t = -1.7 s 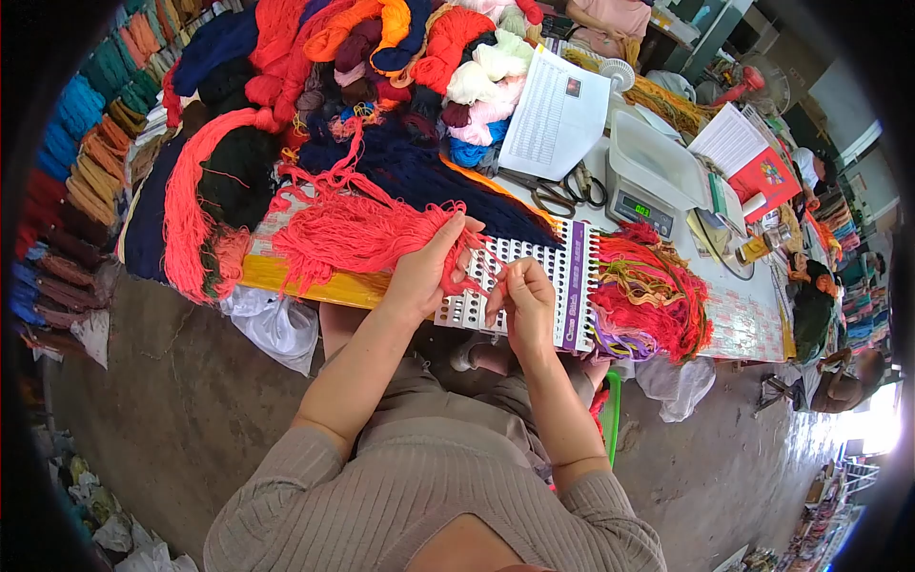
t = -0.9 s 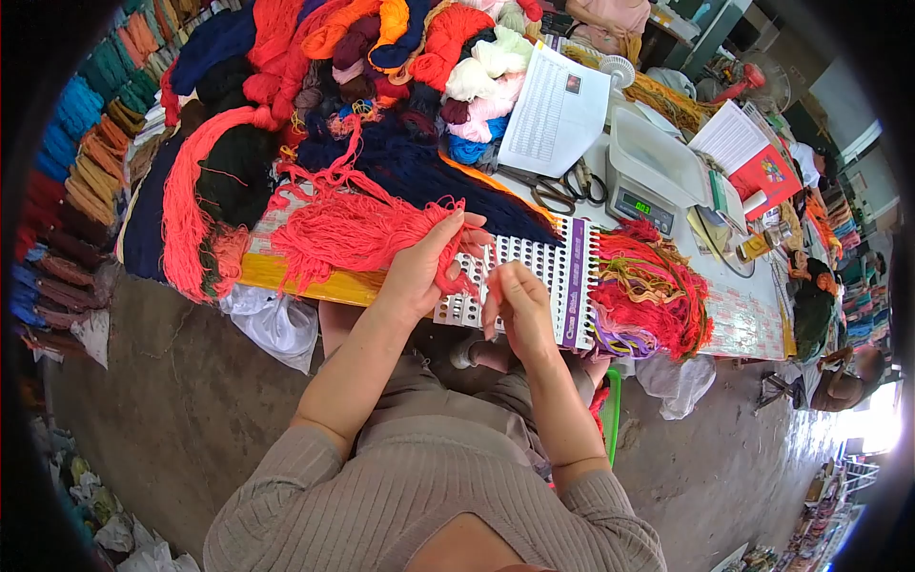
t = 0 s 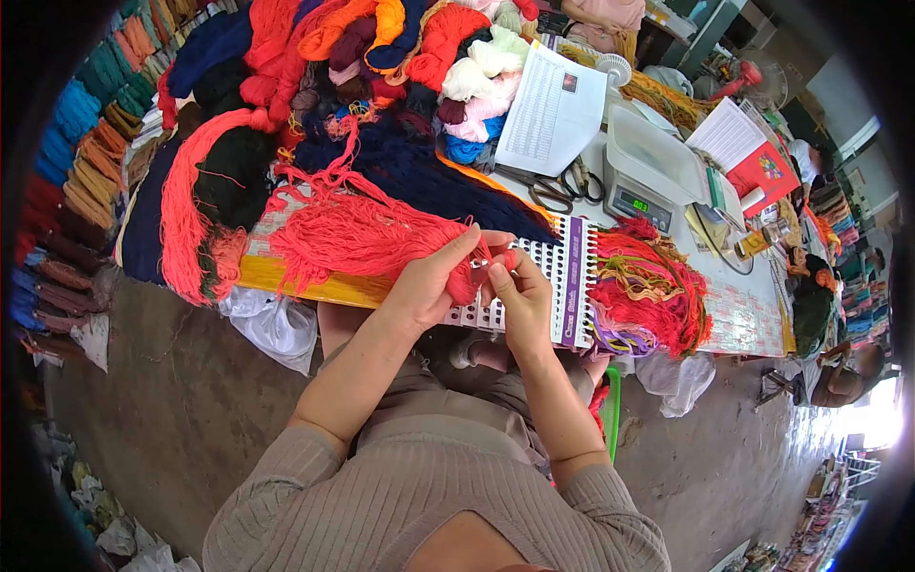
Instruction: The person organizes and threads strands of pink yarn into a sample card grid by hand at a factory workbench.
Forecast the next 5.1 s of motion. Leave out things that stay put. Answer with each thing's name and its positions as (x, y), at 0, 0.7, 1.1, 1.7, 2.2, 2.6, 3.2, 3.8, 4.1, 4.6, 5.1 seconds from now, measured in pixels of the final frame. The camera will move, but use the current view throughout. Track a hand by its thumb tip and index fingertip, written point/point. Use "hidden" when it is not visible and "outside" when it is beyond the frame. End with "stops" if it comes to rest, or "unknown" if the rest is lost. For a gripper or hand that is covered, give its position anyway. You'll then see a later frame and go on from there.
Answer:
large coral-pink yarn bundle: (369, 239) (357, 237) (319, 234) (244, 221) (367, 235) (367, 238) (367, 235) (372, 235) (361, 220) (377, 232) (382, 228)
thin bunch of pink yarn strands: hidden (491, 261) (535, 226) (701, 317) (608, 282) (609, 281) (606, 280) (601, 282) (486, 217) (500, 235) (464, 220)
left hand: (471, 230)/(504, 242) (430, 203)/(443, 238) (254, 163)/(255, 177) (151, 144)/(167, 133) (481, 229)/(492, 242) (500, 238)/(501, 243) (484, 229)/(483, 243) (503, 239)/(495, 249) (448, 179)/(463, 188) (486, 234)/(476, 182) (481, 234)/(487, 191)
right hand: (492, 266)/(488, 271) (523, 269)/(520, 271) (755, 267)/(747, 263) (816, 274)/(814, 265) (514, 239)/(514, 241) (511, 238)/(513, 240) (505, 241)/(514, 238) (511, 237)/(515, 228) (501, 242)/(505, 236) (517, 241)/(525, 238) (497, 248)/(512, 233)

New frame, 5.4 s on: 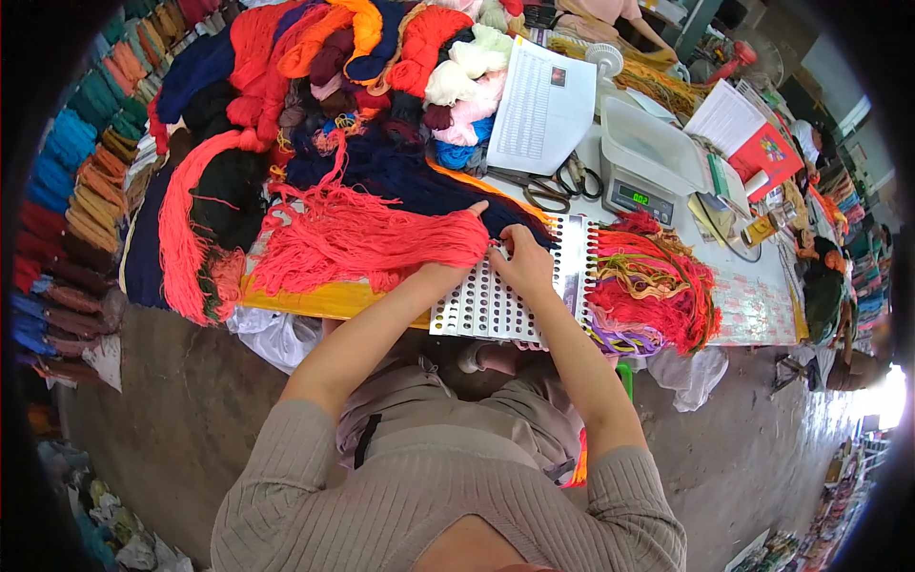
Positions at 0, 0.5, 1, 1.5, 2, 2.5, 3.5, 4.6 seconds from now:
large coral-pink yarn bundle: (369, 243) (305, 216) (337, 250) (351, 255) (350, 256) (347, 259) stops
thin bunch of pink yarn strands: (435, 221) (401, 211) hidden hidden hidden hidden hidden hidden
left hand: (476, 238)/(481, 202) (294, 135)/(290, 136) (454, 204)/(484, 212) (459, 207)/(486, 215) (463, 214)/(494, 223) (456, 212)/(485, 222) (449, 209)/(481, 222) (450, 215)/(482, 240)
right hand: (494, 252)/(507, 239) (491, 253)/(502, 243) (479, 235)/(478, 229) (499, 250)/(491, 257) (505, 250)/(488, 254) (510, 248)/(498, 255) (485, 268)/(479, 270) (482, 288)/(466, 305)

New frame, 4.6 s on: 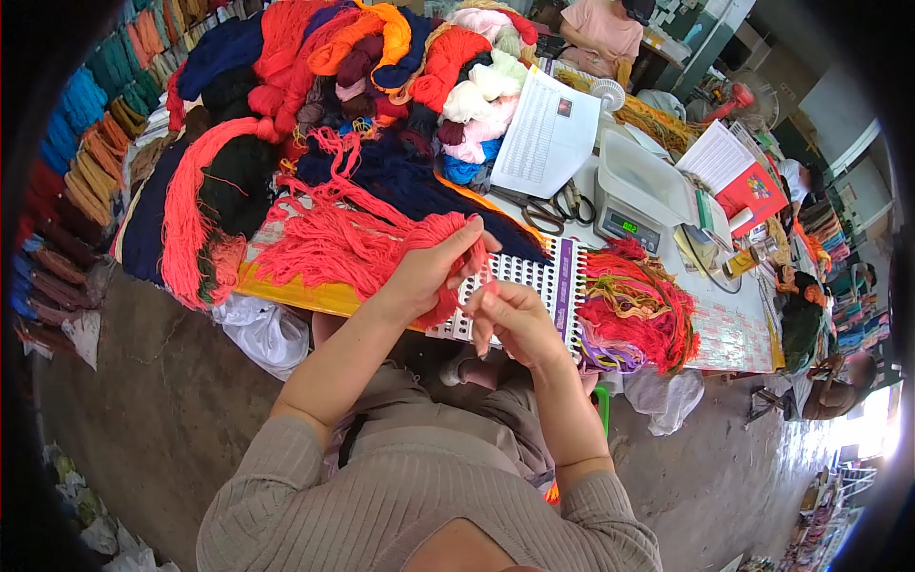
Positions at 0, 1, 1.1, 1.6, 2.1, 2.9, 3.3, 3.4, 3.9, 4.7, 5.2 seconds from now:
large coral-pink yarn bundle: (365, 252) (364, 253) (359, 253) (355, 248) (258, 219) (354, 247) (359, 246) (360, 243) (361, 246) (361, 236) (369, 241)
thin bunch of pink yarn strands: (483, 286) (492, 259) (488, 264) (577, 293) (697, 336) (605, 302) (610, 304) (609, 301) (602, 300) (496, 245) (504, 250)
left hand: (470, 219)/(494, 245) (467, 222)/(502, 241) (455, 215)/(488, 236) (272, 169)/(269, 174) (204, 113)/(216, 96) (506, 259)/(507, 267) (505, 260)/(505, 269) (496, 256)/(494, 262) (489, 250)/(488, 264) (481, 219)/(495, 212) (495, 226)/(498, 237)
right hand: (494, 287)/(477, 302) (509, 268)/(499, 271) (490, 283)/(485, 291) (744, 278)/(736, 270) (782, 273)/(778, 264) (519, 257)/(521, 259) (514, 258)/(516, 261) (512, 261)/(518, 259) (510, 263)/(518, 259) (514, 261)/(520, 255) (507, 263)/(511, 256)

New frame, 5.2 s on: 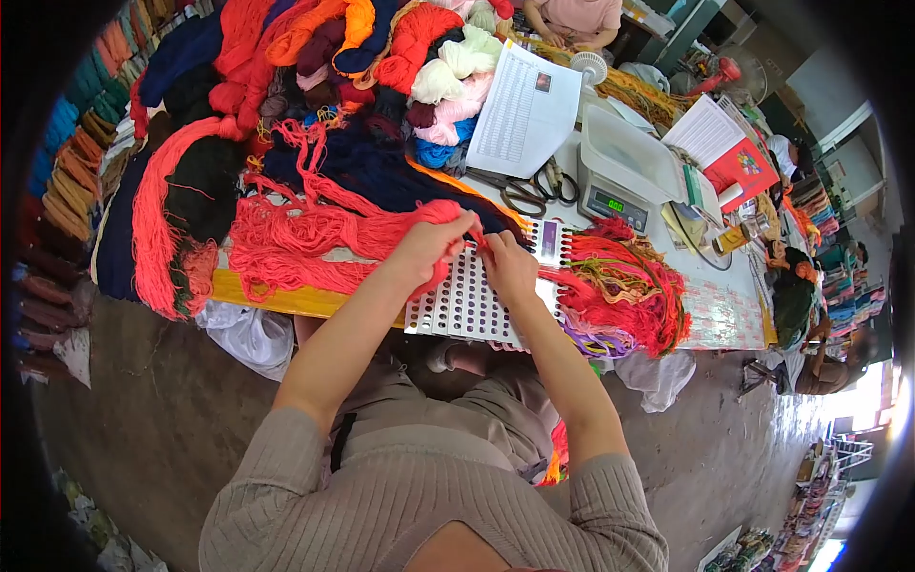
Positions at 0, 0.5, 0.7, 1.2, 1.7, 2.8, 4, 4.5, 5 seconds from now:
large coral-pink yarn bundle: (336, 240) (319, 232) (349, 248) (349, 250) (341, 246) (291, 239) (327, 273) stops
thin bunch of pink yarn strands: (482, 239) (454, 238) (488, 244) hidden hidden hidden hidden hidden hidden
left hand: (469, 215)/(474, 226) (413, 203)/(415, 189) (466, 236)/(467, 203) (465, 236)/(471, 208) (458, 208)/(458, 200) (382, 203)/(409, 212) (433, 232)/(463, 235) (423, 227)/(455, 234) (421, 227)/(453, 235)
right hand: (485, 252)/(489, 243) (501, 249)/(507, 247) (504, 247)/(510, 244) (481, 255)/(496, 240) (484, 253)/(498, 240) (484, 238)/(482, 236) (474, 282)/(466, 280) (488, 285)/(479, 292) (489, 285)/(480, 292)

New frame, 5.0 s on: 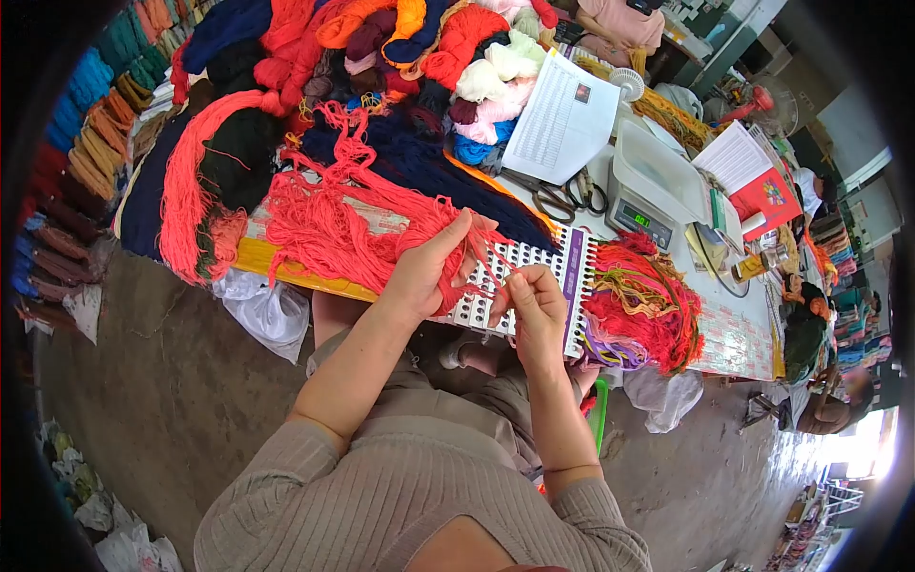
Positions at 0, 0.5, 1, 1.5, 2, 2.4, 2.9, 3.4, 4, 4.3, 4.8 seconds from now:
large coral-pink yarn bundle: (357, 243) (361, 244) (357, 245) (359, 244) (358, 245) (357, 247) (354, 245) (352, 237) (320, 215) (258, 204) (264, 203)
thin bunch of pink yarn strands: (489, 272) (488, 268) (490, 265) (498, 256) (494, 258) (492, 259) (495, 258) (484, 271) (555, 183) (546, 160) (553, 188)
left hand: (461, 213)/(490, 225) (463, 217)/(494, 224) (463, 214)/(494, 225) (465, 218)/(505, 240) (464, 216)/(504, 235) (467, 219)/(505, 241) (452, 212)/(488, 228) (450, 204)/(479, 237) (224, 120)/(220, 134) (185, 127)/(183, 126) (183, 125)/(195, 118)
right hand: (520, 276)/(510, 282) (503, 284)/(495, 289) (506, 280)/(493, 291) (520, 259)/(505, 257) (501, 267)/(492, 268) (514, 263)/(496, 271) (512, 267)/(497, 283) (496, 280)/(491, 284) (782, 301)/(777, 300) (822, 321)/(817, 323) (818, 322)/(812, 319)

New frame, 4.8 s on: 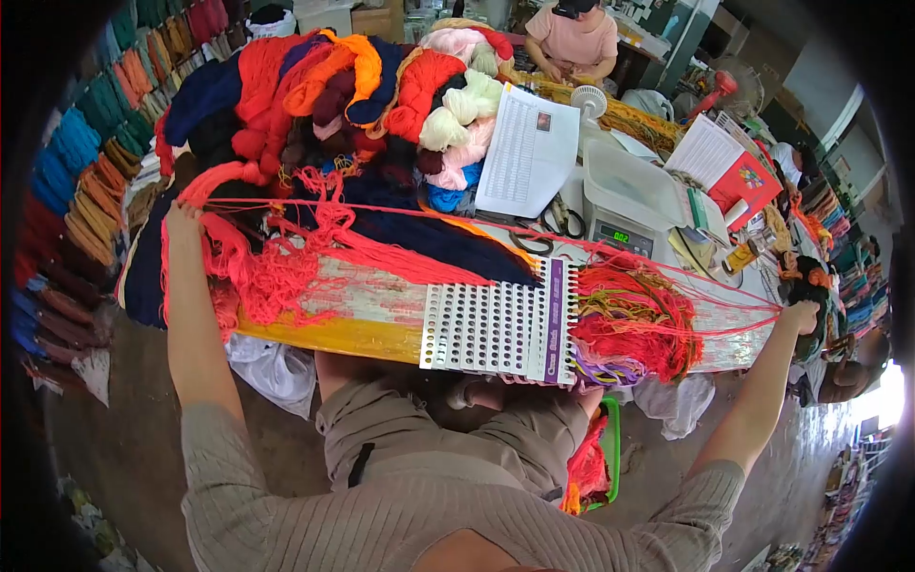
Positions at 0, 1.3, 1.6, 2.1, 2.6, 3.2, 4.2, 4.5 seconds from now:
large coral-pink yarn bundle: (257, 269) (329, 274) (299, 277) (229, 275) (356, 292) (366, 288) (354, 278) (380, 285)
thin bunch of pink yarn strands: (515, 229) (495, 273) (626, 298) (717, 333) (611, 309) (599, 318) (490, 265) (520, 283)
left hand: (173, 199)/(183, 191) (371, 225)/(362, 218) (282, 211)/(279, 212) (202, 154)/(210, 156) (475, 263)/(485, 274) (505, 284)/(507, 289) (471, 237)/(481, 244) (510, 294)/(515, 294)
right hand: (815, 296)/(808, 294) (634, 266)/(635, 273) (745, 266)/(736, 277) (841, 263)/(834, 266) (528, 286)/(528, 279) (515, 287)/(518, 286) (511, 286)/(519, 279) (522, 278)/(526, 271)

